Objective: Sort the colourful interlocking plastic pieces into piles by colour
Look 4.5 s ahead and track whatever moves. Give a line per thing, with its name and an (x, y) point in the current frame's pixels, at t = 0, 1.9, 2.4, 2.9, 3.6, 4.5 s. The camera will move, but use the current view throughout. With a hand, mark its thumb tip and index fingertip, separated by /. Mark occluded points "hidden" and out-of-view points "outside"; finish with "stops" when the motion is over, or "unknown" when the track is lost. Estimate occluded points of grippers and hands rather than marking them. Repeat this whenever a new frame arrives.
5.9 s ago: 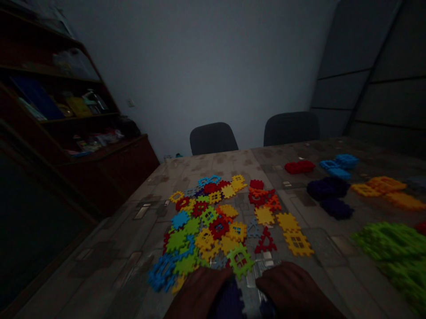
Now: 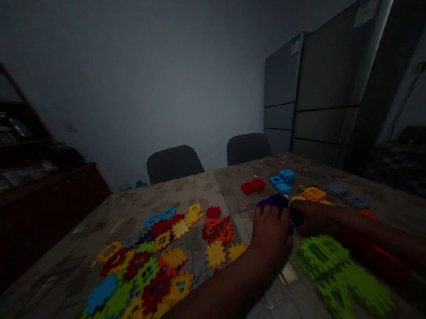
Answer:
stack of dark purple square pieces: (283, 215) (284, 224) stops
left hand: (294, 238)/(287, 214) (273, 250)/(273, 229) (274, 250)/(275, 231) (274, 251)/(276, 233) (274, 252)/(276, 235) (276, 254)/(283, 241)

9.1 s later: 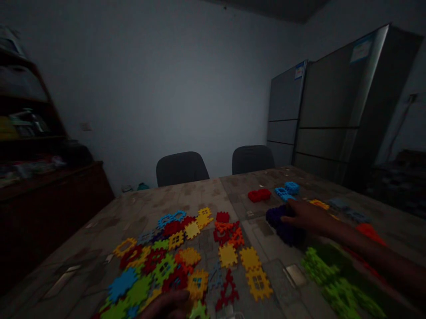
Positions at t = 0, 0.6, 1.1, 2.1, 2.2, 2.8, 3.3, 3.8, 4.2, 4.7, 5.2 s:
green square window piece: (198, 313) (198, 313) (198, 313) (198, 313) (198, 313) outside outside outside outside outside outside
solid green square piece: hidden hidden hidden hidden hidden hidden (122, 316) outside outside outside outside
right hand: (282, 217)/(286, 212) (282, 226)/(286, 218) (296, 236)/(296, 241) outside outside outside outside outside/(218, 315) outside/(231, 308) outside outside/(230, 316)

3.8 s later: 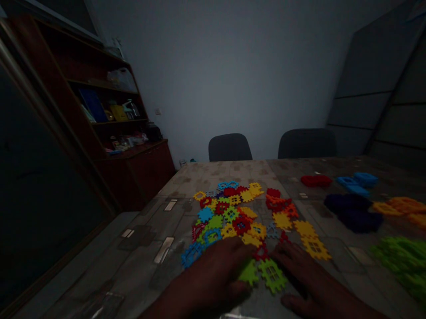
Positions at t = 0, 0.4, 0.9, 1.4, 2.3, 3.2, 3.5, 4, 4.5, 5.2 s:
green square window piece: (272, 275) (282, 287) (281, 287) (284, 282) (288, 288) (286, 284) stops
solid green square piece: (248, 272) (258, 294) (252, 291) (252, 291) (252, 291) (252, 291) (252, 291) hidden hidden hidden
solid green square piece: hidden hidden (218, 250) (216, 246) (226, 248) (250, 284) stops
green square window piece: (230, 214) (230, 214) (230, 214) (230, 214) (230, 214) (230, 214) (230, 214) (230, 214) (248, 233) (290, 279)
left hand: (242, 292)/(255, 252) (255, 317)/(261, 280) (206, 261)/(216, 244) (208, 243)/(215, 238) (231, 267)/(230, 242) (211, 228)/(216, 221) (201, 224)/(206, 219) (201, 229)/(209, 225) (201, 227)/(207, 222) (213, 235)/(222, 218)
right hand: (285, 302)/(270, 256) (297, 313)/(279, 258) (292, 307)/(277, 266) (295, 300)/(279, 261) (304, 311)/(281, 265) (297, 292)/(283, 263) (290, 268)/(279, 258) (239, 220)/(234, 218) unknown

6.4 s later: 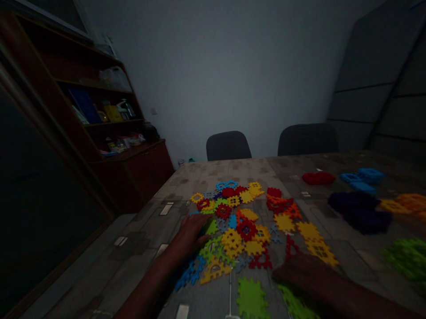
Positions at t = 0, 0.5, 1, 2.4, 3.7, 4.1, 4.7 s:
solid green square piece: (212, 227) (209, 228) (245, 277) (254, 297) stops
left hand: (206, 237)/(212, 217) (206, 237)/(211, 212) (230, 301)/(249, 245) unknown

